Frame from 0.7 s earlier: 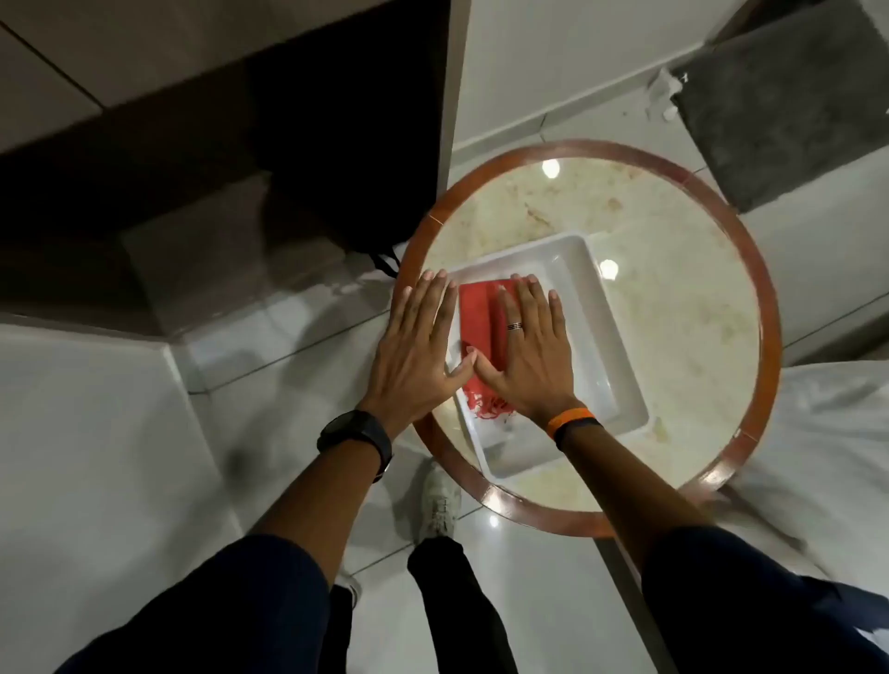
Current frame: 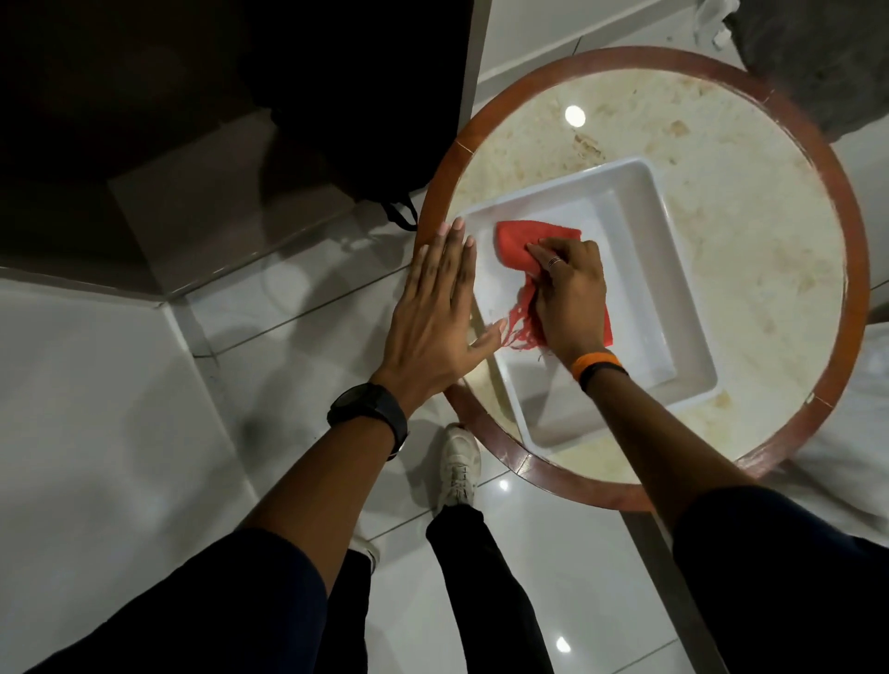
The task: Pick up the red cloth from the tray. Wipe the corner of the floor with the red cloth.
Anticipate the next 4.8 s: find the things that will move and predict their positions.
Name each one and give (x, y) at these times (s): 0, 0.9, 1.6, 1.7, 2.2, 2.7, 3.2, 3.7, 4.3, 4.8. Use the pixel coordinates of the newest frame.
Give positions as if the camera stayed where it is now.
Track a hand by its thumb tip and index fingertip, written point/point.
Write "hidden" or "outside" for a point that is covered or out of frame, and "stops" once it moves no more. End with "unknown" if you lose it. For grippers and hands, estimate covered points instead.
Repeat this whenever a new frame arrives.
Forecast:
red cloth: (549, 282) (265, 424) (223, 418) (222, 415) (218, 401) (218, 417) (233, 446) (238, 460) (260, 491) (285, 502)
left hand: (494, 312)/(455, 237) (234, 450)/(198, 400) (207, 445)/(198, 393) (205, 442)/(194, 388) (200, 432)/(185, 374) (201, 436)/(186, 377) (207, 454)/(195, 396) (218, 477)/(209, 423) (223, 497)/(216, 442) (246, 494)/(242, 463)
right hand: (547, 276)/(543, 248) (261, 411)/(259, 397) (214, 399)/(216, 383) (218, 398)/(218, 381) (210, 390)/(216, 372) (213, 409)/(215, 390) (225, 437)/(234, 419) (236, 448)/(242, 432) (248, 485)/(263, 464) (300, 468)/(288, 470)

